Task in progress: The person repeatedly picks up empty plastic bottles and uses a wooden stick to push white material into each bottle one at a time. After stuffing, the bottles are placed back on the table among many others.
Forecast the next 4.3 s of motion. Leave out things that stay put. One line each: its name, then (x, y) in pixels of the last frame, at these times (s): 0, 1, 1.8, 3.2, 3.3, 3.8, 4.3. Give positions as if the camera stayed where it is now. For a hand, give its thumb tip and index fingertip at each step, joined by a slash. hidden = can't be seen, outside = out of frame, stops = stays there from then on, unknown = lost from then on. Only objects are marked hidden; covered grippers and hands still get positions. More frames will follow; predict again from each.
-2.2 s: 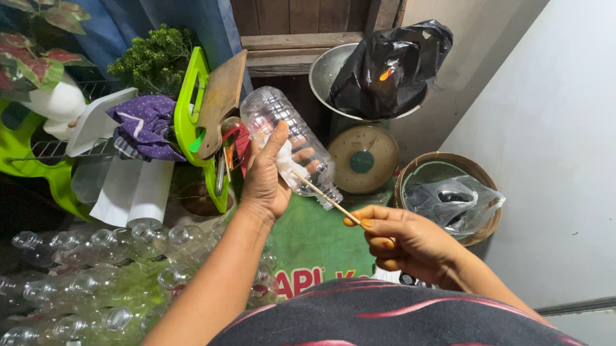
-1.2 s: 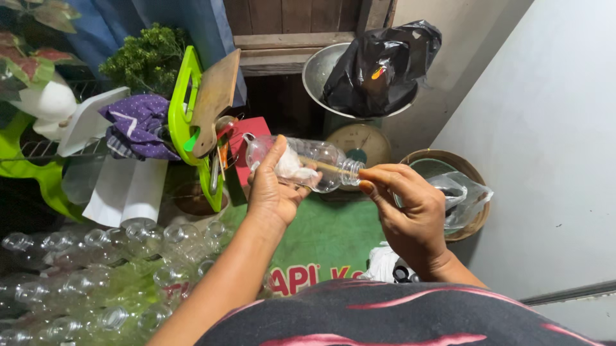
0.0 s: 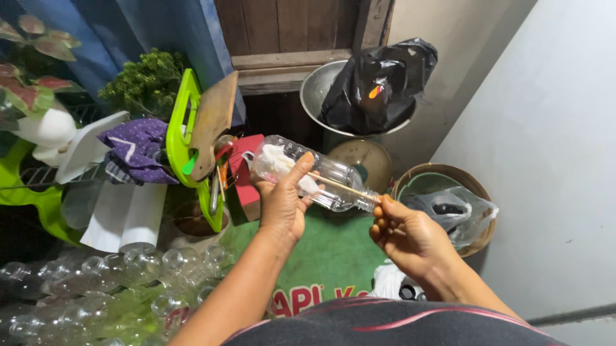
clear plastic bottle: (310, 175) (309, 176) (303, 172) (303, 164) (303, 164) (299, 161) (300, 167)
thin wooden stick: (337, 185) (326, 201) (320, 204) (323, 192) (323, 190) (314, 195) (324, 189)
white tissue wad: (283, 165) (274, 158) (275, 160) (278, 154) (278, 152) (269, 148) (279, 158)
left hand: (311, 158)/(288, 151) (314, 160)/(283, 152) (309, 158)/(275, 146) (303, 158)/(303, 149) (301, 158)/(291, 148) (285, 156)/(299, 149) (301, 153)/(282, 157)
right hand: (386, 198)/(379, 201) (368, 228)/(357, 230) (359, 230)/(350, 234) (357, 221)/(357, 221) (358, 221)/(358, 222) (355, 227)/(348, 236) (357, 221)/(359, 218)

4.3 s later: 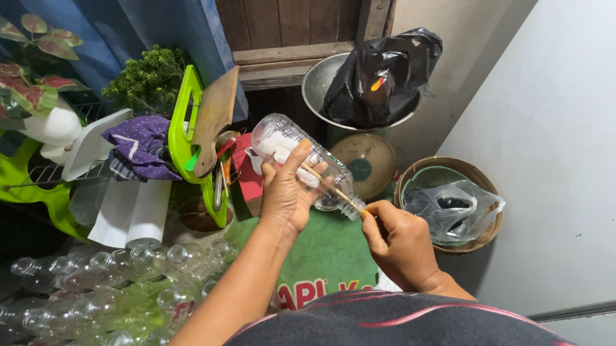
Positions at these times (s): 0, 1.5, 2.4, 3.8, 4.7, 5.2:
clear plastic bottle: (305, 163) (308, 163) (305, 158) (303, 163) (302, 155) (292, 157)
white tissue wad: (284, 154) (274, 146) (291, 127) (277, 135) (276, 139) (269, 141)
left hand: (306, 149)/(287, 153) (307, 148)/(308, 150) (298, 150)/(299, 142) (302, 148)/(306, 152) (301, 141)/(290, 143) (288, 140)/(293, 141)
right hand: (363, 217)/(366, 214) (365, 220)/(357, 227) (361, 221)/(358, 230) (354, 228)/(346, 226) (361, 216)/(356, 204) (368, 224)/(357, 222)

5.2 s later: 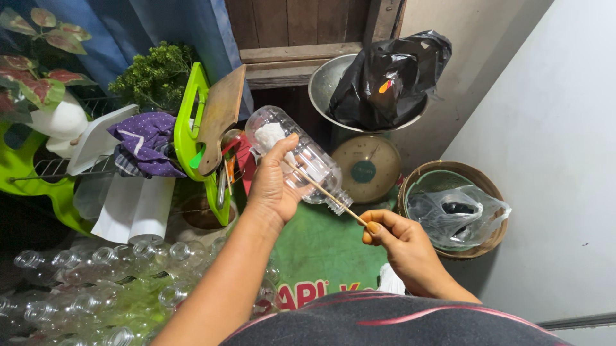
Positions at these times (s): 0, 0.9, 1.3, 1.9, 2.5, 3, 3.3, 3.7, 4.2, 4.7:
clear plastic bottle: (295, 157) (274, 143) (283, 147) (283, 152) (285, 139) (291, 156) (278, 166) (281, 160) (290, 146) (284, 160)
thin wooden stick: (329, 196) (342, 205) (320, 190) (344, 208) (352, 219) (347, 216) (341, 227) (343, 229) (351, 211) (338, 225)
white tissue wad: (273, 140) (282, 159) (286, 161) (292, 173) (292, 171) (292, 178) (287, 193) (287, 188) (307, 162) (292, 188)
left hand: (292, 140)/(297, 141) (265, 125)/(271, 132) (283, 130)/(279, 131) (284, 136)/(278, 131) (270, 119)/(299, 129) (268, 134)/(290, 143) (284, 152)/(266, 154) (285, 151)/(286, 154) (269, 144)/(296, 143) (285, 144)/(300, 162)
right hand: (370, 226)/(359, 223) (380, 236)/(368, 232) (362, 231)/(355, 222) (375, 226)/(359, 210) (384, 236)/(368, 233) (376, 231)/(361, 230) (358, 234)/(347, 234) (365, 242)/(352, 240) (375, 240)/(366, 235) (368, 242)/(357, 241)

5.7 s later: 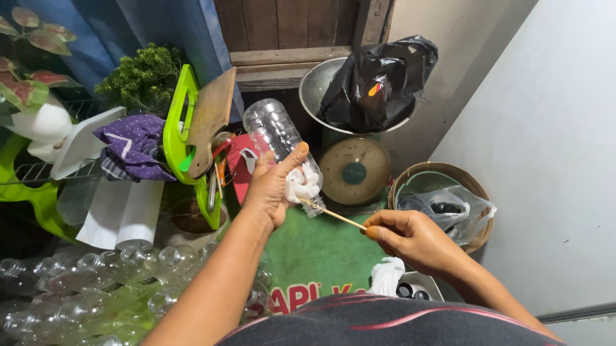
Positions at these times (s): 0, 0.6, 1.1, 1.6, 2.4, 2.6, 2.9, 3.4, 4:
clear plastic bottle: (283, 154) (289, 145) (286, 154) (288, 141) (300, 149) (305, 150) (303, 150) (304, 144) (303, 140)
thin wooden stick: (346, 220) (346, 206) (341, 220) (345, 203) (325, 186) (332, 176) (330, 177) (328, 170) (320, 173)
white tissue wad: (301, 183) (302, 164) (298, 176) (309, 158) (277, 138) (298, 129) (293, 127) (294, 115) (277, 117)
left hand: (302, 148)/(289, 146) (282, 145)/(301, 144) (282, 144)/(285, 145) (292, 149)/(277, 122) (305, 150)/(310, 143) (308, 155)/(298, 135) (310, 151)/(312, 140) (307, 147)/(308, 133) (307, 138)/(311, 135)
right hand: (371, 234)/(364, 238) (377, 231)/(366, 238) (370, 238)/(360, 243) (371, 230)/(362, 235) (366, 216)/(354, 216) (365, 219)/(357, 222) (363, 219)/(349, 219) (360, 217)/(345, 205) (352, 217)/(336, 199)

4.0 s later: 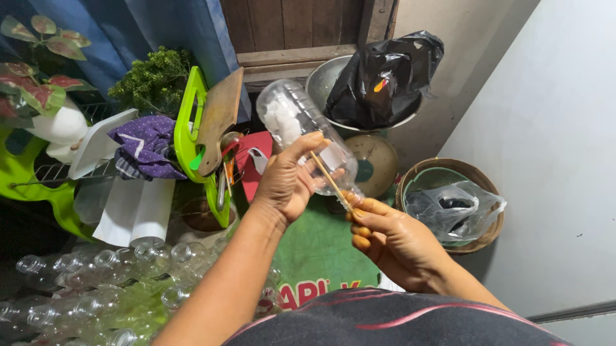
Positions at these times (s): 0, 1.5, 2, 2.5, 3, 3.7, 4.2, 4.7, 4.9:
clear plastic bottle: (309, 140) (312, 148) (310, 148) (304, 153) (283, 143) (256, 130) (247, 129) (236, 116) (233, 115)
thin wooden stick: (325, 172) (333, 172) (326, 181) (329, 182) (333, 195) (338, 206) (340, 201) stops
white tissue wad: (283, 117) (295, 115) (283, 120) (294, 118) (279, 145) (271, 162) stops
left hand: (312, 138)/(317, 135) (311, 143)/(319, 140) (312, 145)/(318, 143) (305, 151)/(309, 140) (285, 142)/(287, 134) (258, 122)/(265, 123) (258, 126)/(240, 113) (256, 116)/(222, 98) (253, 115)/(219, 96)
right hand: (358, 215)/(342, 198) (365, 216)/(353, 215) (362, 219)/(358, 222) (356, 229)/(349, 226) (366, 229)/(355, 228) (384, 233)/(369, 222) (398, 228)/(382, 212) (402, 229)/(386, 214) (407, 232)/(389, 216)

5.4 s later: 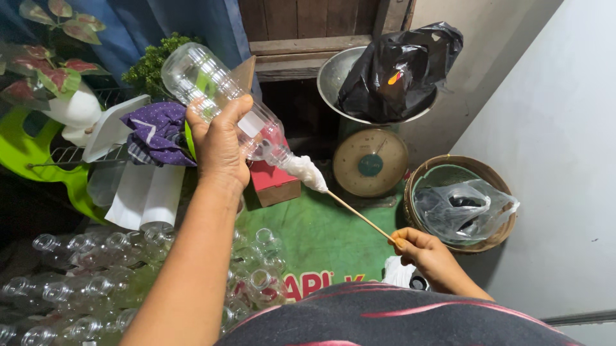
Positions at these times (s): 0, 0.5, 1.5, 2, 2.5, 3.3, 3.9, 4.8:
clear plastic bottle: (225, 104) (238, 111) (305, 181) (301, 204) (263, 218) (94, 256) (87, 275) (134, 276)
thin wooden stick: (363, 217) (370, 222) (338, 244) stops
white tissue wad: (303, 171) (335, 187) (324, 220) stops
left hand: (244, 103)/(209, 90) (247, 103)/(228, 101) (288, 159)/(309, 167) (274, 199)/(275, 212) (282, 245)/(244, 197) (78, 260)/(67, 243) (94, 279)/(99, 269) (84, 271)/(90, 270)
right hand: (397, 243)/(391, 243) (395, 253)/(389, 248) (361, 211)/(364, 181) (334, 213)/(338, 190) (280, 221)/(285, 194) (102, 250)/(110, 220) (86, 266)/(86, 239) (132, 276)/(128, 251)

